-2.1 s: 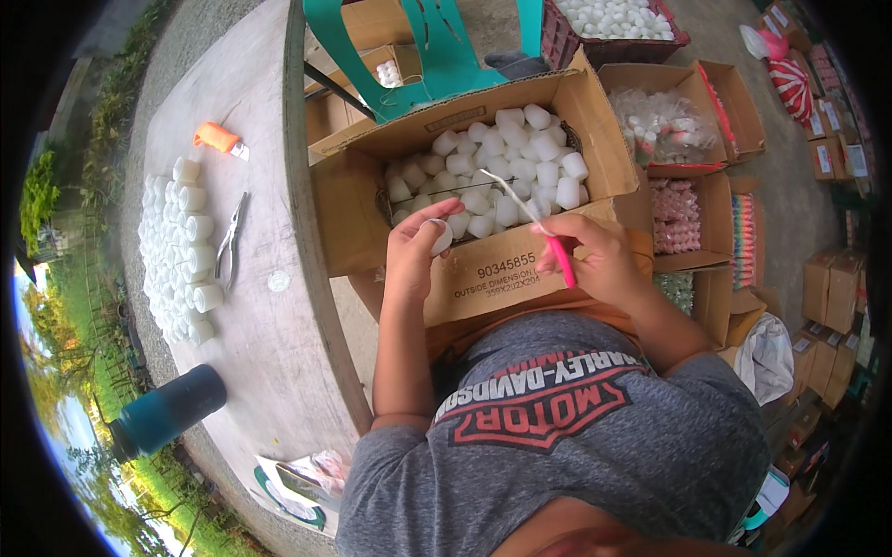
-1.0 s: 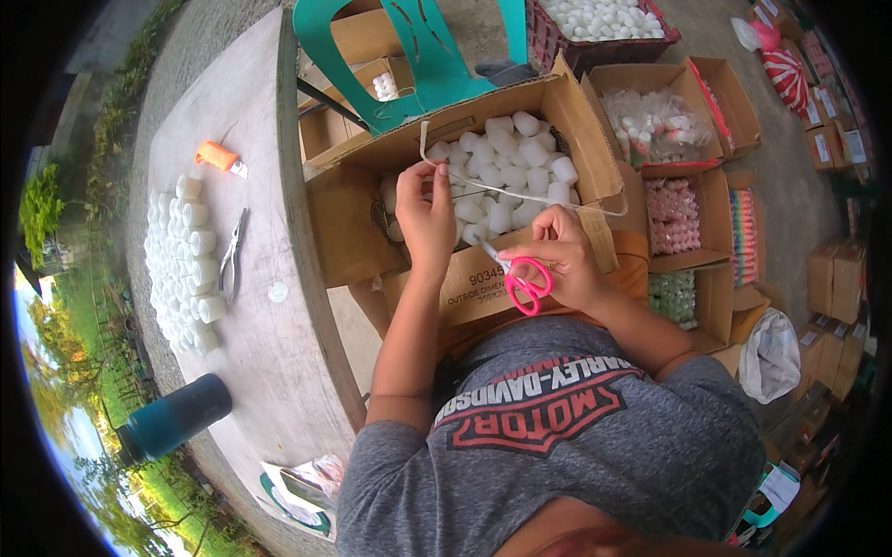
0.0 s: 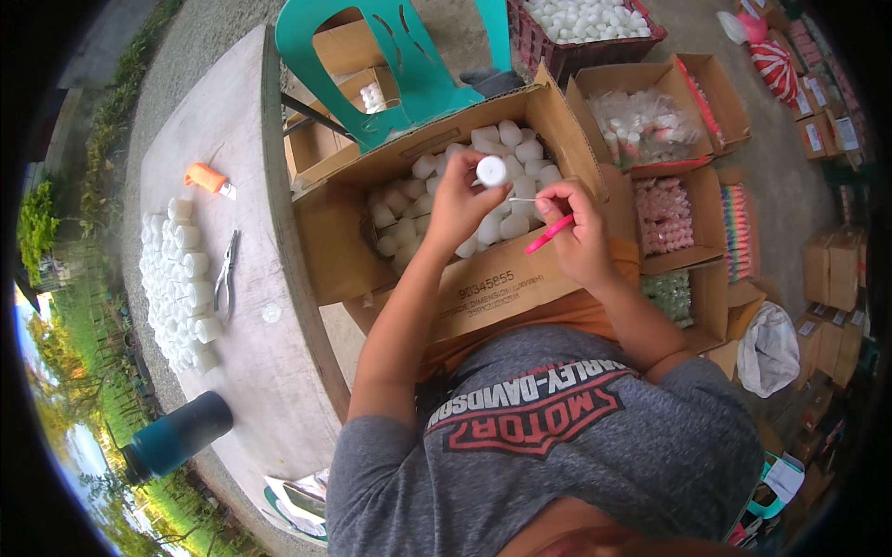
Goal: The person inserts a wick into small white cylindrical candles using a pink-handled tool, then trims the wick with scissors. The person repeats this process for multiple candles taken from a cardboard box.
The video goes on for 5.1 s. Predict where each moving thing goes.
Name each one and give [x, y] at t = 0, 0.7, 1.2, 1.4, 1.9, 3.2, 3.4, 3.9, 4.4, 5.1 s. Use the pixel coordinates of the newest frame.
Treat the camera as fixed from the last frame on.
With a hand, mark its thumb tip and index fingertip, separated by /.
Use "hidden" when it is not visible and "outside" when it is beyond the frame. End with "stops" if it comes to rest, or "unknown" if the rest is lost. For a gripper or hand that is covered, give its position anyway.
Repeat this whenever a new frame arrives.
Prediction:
pink-handled scissors: [553, 231] [502, 293] [509, 292] [509, 288] [499, 294] [524, 284] [519, 252] [539, 291] [505, 332] [498, 324]
white wick string: [527, 201] [462, 263] [467, 260] [469, 257] [460, 260] hidden hidden hidden [580, 244] [577, 245]
small white candle: [491, 171] [435, 258] [439, 258] [439, 257] [444, 259] hidden hidden [424, 265] [394, 271] [420, 255]
thin metal rod: [415, 228] [415, 228] [415, 228] [415, 228] [415, 228] [455, 207] [455, 166] [449, 214] [442, 283] [453, 272]
left hand: [511, 187]/[491, 161] [436, 290]/[423, 230] [453, 286]/[426, 231] [447, 280]/[424, 229] [456, 273]/[441, 224] [435, 208]/[435, 206] [434, 211]/[434, 202] [352, 239]/[422, 232] [331, 327]/[376, 240] [452, 290]/[457, 252]
right hand: [538, 207]/[541, 198] [480, 270]/[479, 258] [483, 267]/[483, 255] [482, 266]/[482, 255] [483, 268]/[475, 254] [525, 239]/[521, 224] [518, 227]/[516, 209] [545, 244]/[537, 252] [477, 300]/[505, 302] [471, 285]/[501, 306]

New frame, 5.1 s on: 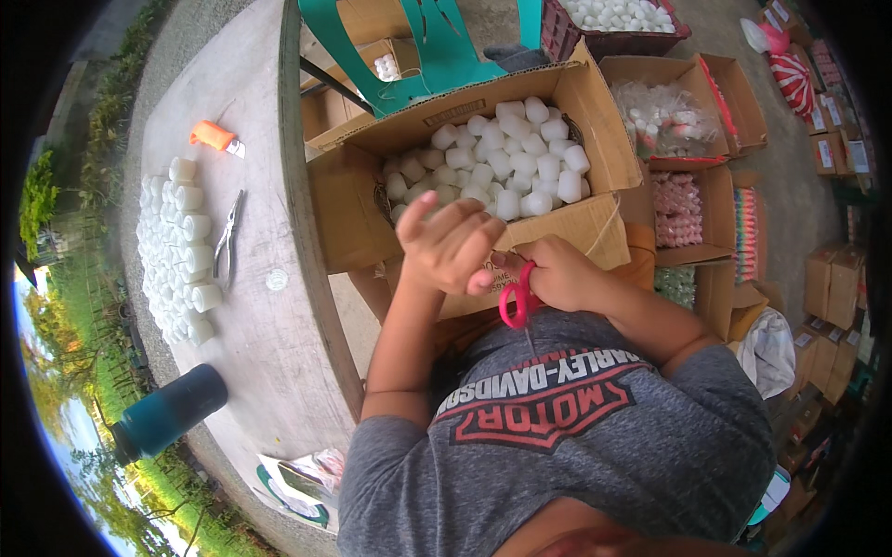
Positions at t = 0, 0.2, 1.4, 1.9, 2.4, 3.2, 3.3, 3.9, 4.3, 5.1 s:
pink-handled scissors: [520, 302] [520, 299] [526, 249] [549, 254] [544, 280] [547, 274] [554, 269] [542, 251] [523, 248] [528, 262]
white wick string: [606, 227] [607, 228] hidden [509, 213] [502, 239] [519, 232] [515, 226] [493, 210] [424, 210] [489, 235]
small white candle: [450, 223] [455, 220] hidden [473, 206] [466, 228] [469, 226] [460, 223] [441, 211] [464, 211] [475, 242]
thin metal rod: [481, 243] [483, 242] [528, 158] stops
left hand: [485, 261]/[486, 223] [446, 239]/[462, 205] [482, 209]/[480, 211] [458, 211]/[467, 185] [460, 264]/[451, 200] [484, 265]/[458, 202] [479, 258]/[444, 194] [453, 236]/[419, 182] [474, 228]/[433, 172] [488, 244]/[484, 217]
right hand: [496, 259]/[523, 283] [499, 259]/[523, 284] [515, 225]/[522, 214] [525, 219]/[534, 209] [516, 247]/[530, 236] [519, 245]/[524, 227] [524, 242]/[529, 223] [519, 220]/[521, 204] [501, 223]/[504, 204] [507, 239]/[508, 225]

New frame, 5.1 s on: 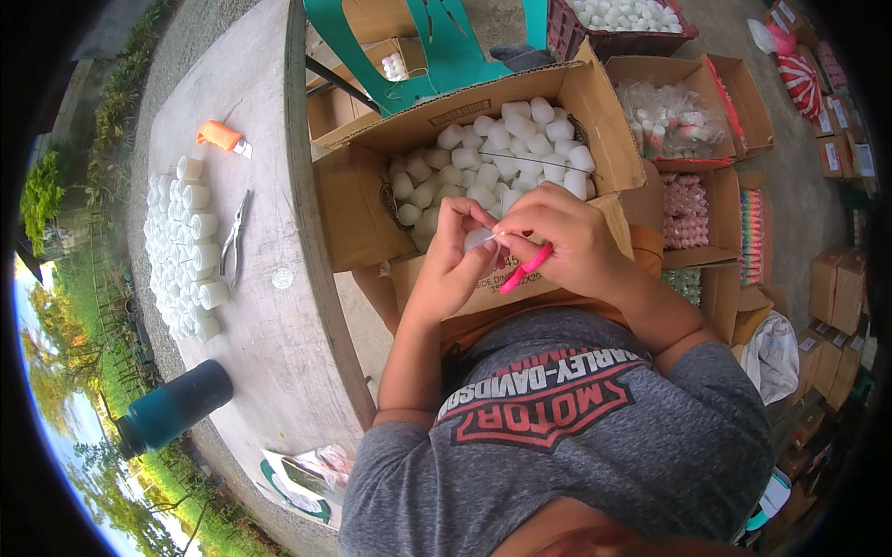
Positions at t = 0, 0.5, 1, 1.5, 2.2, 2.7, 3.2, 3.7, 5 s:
pink-handled scissors: [530, 265] [536, 257] [543, 255] [534, 285] [542, 258] [547, 249] [549, 257] [546, 257] [539, 244]
white wick string: [492, 237] [507, 218] [508, 222] [511, 250] [517, 220] [518, 220] [525, 221] [532, 221] [501, 208]
small white candle: [478, 244] [479, 237] [480, 236] [482, 250] [488, 230] [487, 235] [496, 239] [492, 239] [484, 245]
left hand: [491, 245]/[487, 219] [504, 224]/[505, 219] [504, 227]/[505, 229] [508, 254]/[506, 249] [508, 221]/[516, 223] [514, 228]/[515, 222] [522, 231]/[520, 224] [519, 234]/[515, 231] [480, 213]/[494, 216]
right hand: [509, 241]/[510, 227] [523, 224]/[525, 215] [520, 233]/[520, 221] [523, 255]/[529, 248] [534, 224]/[534, 219] [531, 221]/[529, 208] [537, 226]/[541, 218] [543, 229]/[549, 215] [524, 222]/[526, 210]

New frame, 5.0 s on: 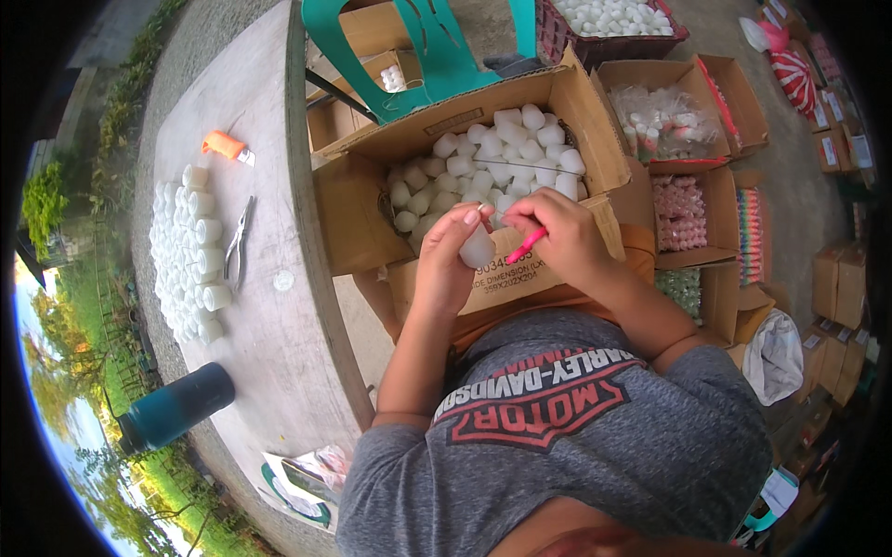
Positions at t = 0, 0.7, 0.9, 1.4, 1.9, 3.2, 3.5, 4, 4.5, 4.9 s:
pink-handled scissors: [528, 244] [529, 254] [520, 273] [529, 251] [524, 272] [543, 231] [564, 259] [525, 287] [522, 286] [535, 254]
white wick string: [491, 210] [500, 220] [499, 225] [502, 218] [510, 227] [500, 195] [447, 180] [472, 202] [494, 202] [490, 187]
small white candle: [475, 246] [473, 240] [482, 254] [482, 248] [487, 247] [454, 239] [422, 243] [442, 269] [463, 270] [453, 242]
left hand: [471, 215]/[484, 218] [492, 225]/[494, 230] [494, 228]/[495, 233] [496, 226]/[496, 223] [504, 232]/[504, 227] [448, 226]/[466, 208] [407, 228]/[422, 189] [443, 272]/[469, 225] [467, 262]/[493, 229] [470, 233]/[470, 227]
right hand: [514, 223]/[515, 211] [507, 234]/[509, 221] [512, 238]/[511, 230] [513, 220]/[516, 210] [514, 233]/[521, 219] [536, 201]/[530, 185] [553, 245]/[518, 224] [519, 318]/[493, 283] [511, 304]/[495, 279] [532, 263]/[524, 249]

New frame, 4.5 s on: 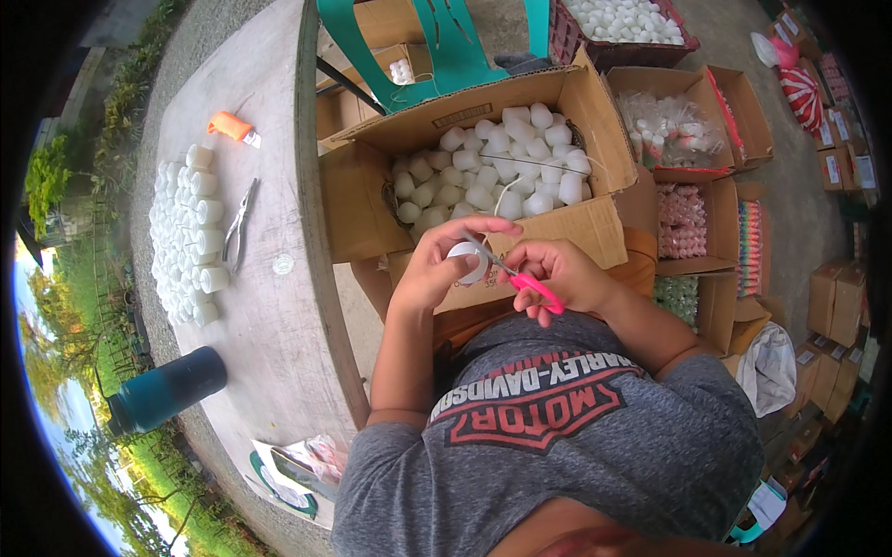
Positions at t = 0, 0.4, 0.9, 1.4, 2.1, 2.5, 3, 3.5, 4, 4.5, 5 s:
pink-handled scissors: [524, 281] [540, 250] [546, 236] [544, 249] [539, 242] [535, 244] [536, 247] [531, 256] [535, 249] [533, 236] [532, 248]
white wick string: [502, 195] [497, 181] [581, 191] [589, 199] [534, 197] [510, 206] [515, 206] [629, 191] [632, 194] [512, 202] [511, 208]
small white candle: [467, 262] [457, 234] hidden hidden hidden hidden hidden hidden hidden hidden hidden
small white candle: hidden hidden hidden hidden [474, 183] [488, 197] [482, 200] stops
left hand: [471, 254]/[499, 222] [475, 225]/[475, 220] [464, 207]/[469, 197] [471, 165]/[465, 142] [448, 183]/[472, 174] [461, 196]/[484, 186] [464, 207]/[468, 195] [458, 204]/[473, 191] [455, 204]/[488, 190] [457, 206]/[477, 191] [464, 211]/[465, 192]
right hand: [513, 298]/[498, 273] [536, 258]/[528, 244] [537, 226]/[530, 213] [546, 232]/[535, 198] [532, 211]/[530, 185] [530, 222]/[522, 200] [532, 218]/[529, 205] [528, 223]/[536, 213] [536, 220]/[530, 211] [531, 217]/[523, 193] [522, 219]/[529, 205]

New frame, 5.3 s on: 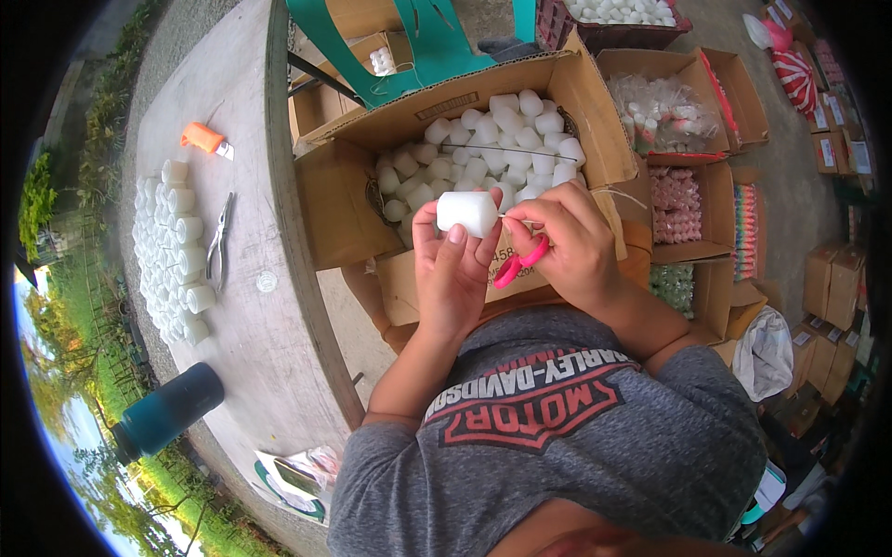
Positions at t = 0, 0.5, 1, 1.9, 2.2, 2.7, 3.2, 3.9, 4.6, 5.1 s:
pink-handled scissors: [523, 260] [524, 257] [528, 259] [527, 260] [528, 265] [531, 264] [536, 257] [524, 251] [534, 256] [540, 252]
white wick string: [503, 216] [508, 214] [504, 217] [505, 216] [502, 220] [502, 219] [496, 213] [436, 217] [507, 234] [508, 233]
small white candle: [467, 213] [465, 213] [466, 215] [457, 212] [463, 218] [459, 217] [448, 213] [472, 221] [488, 247] [486, 264]
left hand: [457, 227]/[443, 198] [456, 227]/[443, 198] [455, 226]/[457, 186] [446, 226]/[451, 187] [449, 228]/[457, 189] [447, 230]/[449, 188] [441, 228]/[433, 184] [482, 236]/[445, 186] [502, 253]/[499, 234] [485, 252]/[499, 249]

